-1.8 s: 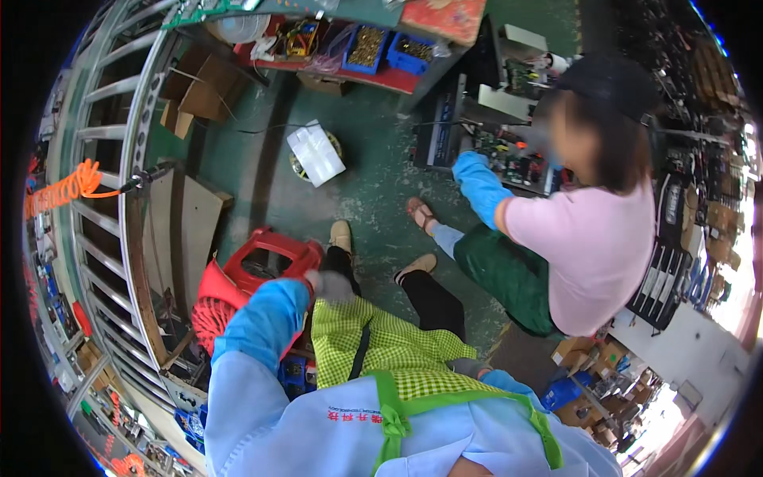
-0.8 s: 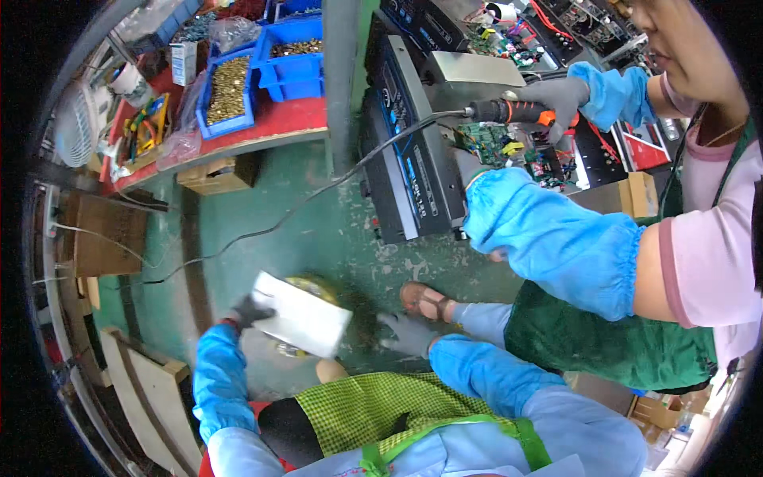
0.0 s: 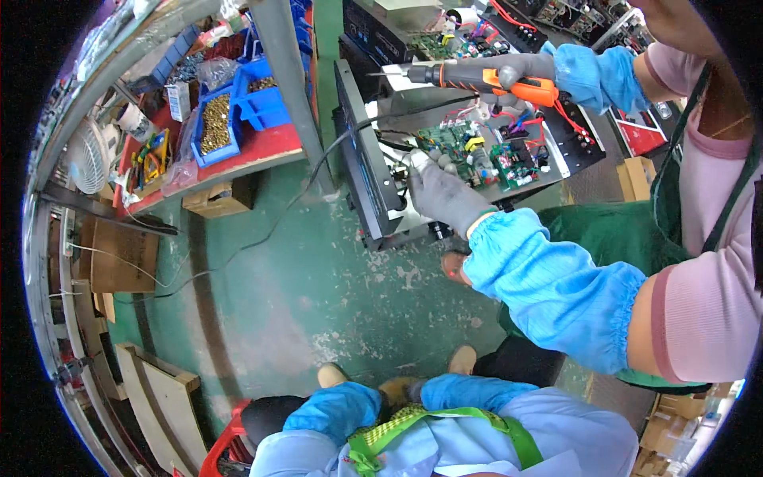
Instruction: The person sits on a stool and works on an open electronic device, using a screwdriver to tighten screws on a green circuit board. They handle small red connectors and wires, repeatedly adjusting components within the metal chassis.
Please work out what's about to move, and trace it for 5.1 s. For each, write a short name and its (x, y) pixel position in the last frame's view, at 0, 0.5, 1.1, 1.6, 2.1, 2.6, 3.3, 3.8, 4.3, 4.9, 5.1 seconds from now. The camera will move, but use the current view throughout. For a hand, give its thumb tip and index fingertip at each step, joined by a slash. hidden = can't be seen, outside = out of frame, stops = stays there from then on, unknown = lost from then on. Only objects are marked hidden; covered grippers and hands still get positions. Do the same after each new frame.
open electronic device with metal chassis: (465, 149) (465, 149) (465, 149) (465, 149) (465, 149) (465, 149) (465, 149) (465, 149) (465, 149) (465, 149) (456, 126)
left hand: (407, 393)/(404, 383) (392, 372)/(388, 364) (383, 339)/(372, 323) (427, 328)/(418, 307) (461, 339)/(468, 325) (449, 365)/(448, 353) (434, 372)/(433, 358) (430, 375)/(428, 363) (431, 333)/(425, 319) (381, 230)/(369, 212) (365, 221)/(362, 208)
right hand: (400, 413)/(385, 394) (402, 389)/(393, 371) (410, 326)/(403, 304) (398, 308)/(390, 292) (469, 322)/(461, 308) (476, 342)/(469, 313) (463, 359)/(455, 338) (463, 356)/(451, 333) (462, 357)/(453, 332) (416, 267)/(437, 209) (366, 211)/(389, 185)

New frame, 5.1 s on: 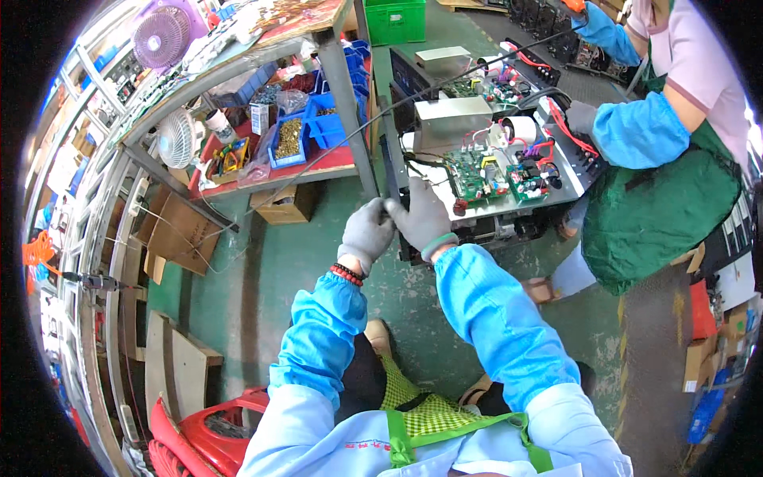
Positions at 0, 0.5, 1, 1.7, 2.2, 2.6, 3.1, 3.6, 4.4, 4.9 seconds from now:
open electronic device with metal chassis: (483, 161) (478, 188) (517, 235) (555, 251) (553, 257) (561, 294) stops
small red-handled screwdriver: hidden hidden hidden hidden hidden hidden hidden hidden (545, 371) (564, 367)
left hand: (390, 215)/(390, 207) (384, 202)/(383, 195) (441, 286)/(449, 278) (314, 10)/(302, 3) (271, 99)/(267, 96) (270, 133)/(267, 128) (274, 137)/(271, 126) (313, 138)/(313, 131) (557, 357)/(559, 357) (565, 367)/(562, 372)
right hand: (390, 205)/(410, 188) (451, 256)/(465, 252) (570, 339)/(589, 334) (658, 317)/(655, 315) (662, 317)/(665, 312) (638, 294)/(650, 286) (642, 297)/(651, 294) (644, 302)/(651, 299) (623, 281)/(628, 266) (604, 283)/(606, 273)

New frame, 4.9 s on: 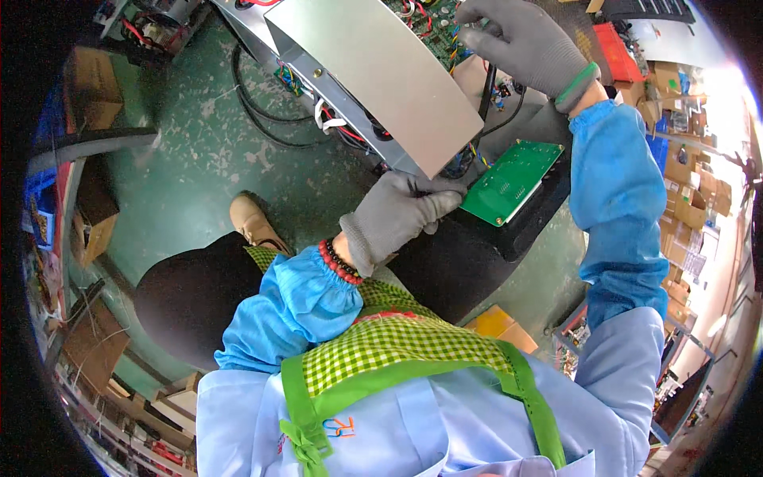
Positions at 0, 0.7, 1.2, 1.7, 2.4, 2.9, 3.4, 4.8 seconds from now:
small red-handled screwdriver: (460, 194) (462, 193) (459, 195) (459, 194) (460, 193) (461, 191) (462, 192) (474, 186)
left hand: (461, 199)/(461, 200) (460, 200)/(453, 201) (460, 201)/(455, 202) (463, 198)/(455, 196) (460, 197)/(454, 196) (463, 195)/(453, 201) (464, 195)/(458, 192) (475, 193)/(468, 177)

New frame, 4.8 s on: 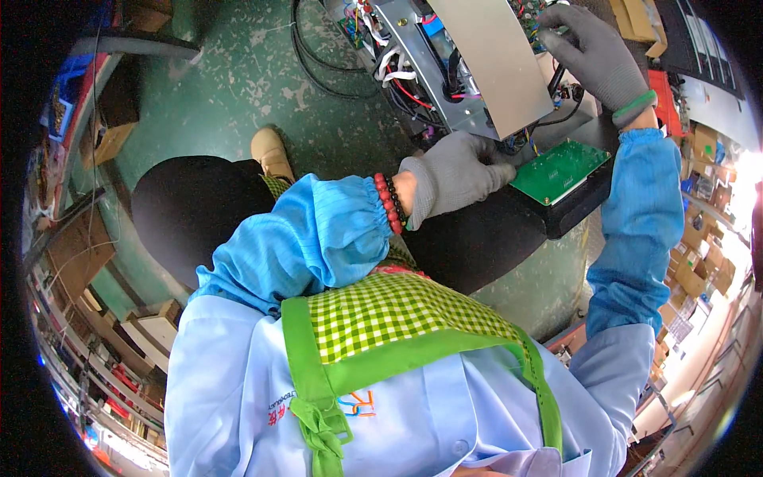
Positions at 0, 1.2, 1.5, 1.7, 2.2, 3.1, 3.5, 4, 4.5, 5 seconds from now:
small red-handled screwdriver: (514, 171) (495, 141) (467, 151) (489, 153) (490, 144) (481, 141) (492, 148) (493, 149) (496, 148) (500, 149)
left hand: (515, 177)/(510, 162) (492, 144)/(491, 159) (471, 145)/(478, 147) (484, 154)/(487, 149) (493, 150)/(493, 138) (481, 146)/(483, 144) (489, 154)/(489, 146) (494, 158)/(490, 144) (499, 159)/(497, 150) (505, 158)/(498, 143)
right hand: (551, 41)/(553, 25) (542, 43)/(541, 24) (547, 45)/(544, 32) (547, 46)/(543, 29) (547, 49)/(545, 35) (522, 150)/(512, 108) (510, 123)/(510, 92) (511, 118)/(509, 82) (520, 125)/(516, 95) (515, 150)/(507, 127)

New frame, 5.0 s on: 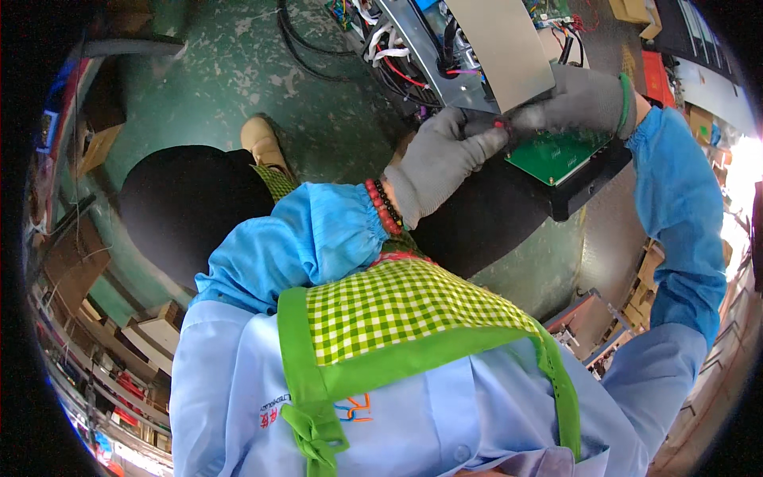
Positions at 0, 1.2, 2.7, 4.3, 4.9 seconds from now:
small red-handled screwdriver: (500, 125) (495, 135) (484, 154) (437, 211) (369, 118)
left hand: (506, 134)/(497, 119) (499, 146)/(490, 132) (466, 166)/(478, 152) (417, 222)/(428, 219) (341, 111)/(364, 71)
right hand: (516, 126)/(505, 103) (505, 136)/(500, 124) (588, 107)/(584, 83) (441, 232)/(447, 211) (457, 211)/(453, 185)

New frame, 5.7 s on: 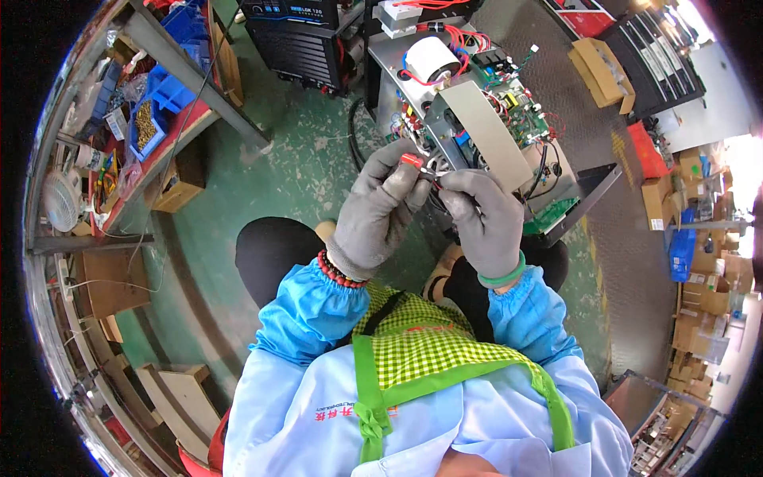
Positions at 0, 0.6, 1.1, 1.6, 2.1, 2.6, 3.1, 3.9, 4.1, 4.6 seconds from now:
small red-handled screwdriver: (418, 166) (434, 177) (443, 185) (454, 202) (490, 213) (500, 221) (507, 221) stops
left hand: (402, 164)/(411, 145) (421, 180)/(429, 160) (437, 192)/(440, 170) (440, 200)/(454, 187) (483, 213)/(487, 211) (494, 219)/(492, 221) (505, 223)/(499, 222) (509, 224)/(503, 222) stops
right hand: (447, 195)/(452, 181) (450, 197)/(461, 185) (458, 206)/(468, 194) (473, 230)/(494, 207) (567, 181)/(567, 167) (533, 214)/(526, 213) (534, 217)/(518, 217) (524, 219)/(515, 212) (519, 214)/(512, 207) (515, 229)/(500, 210)

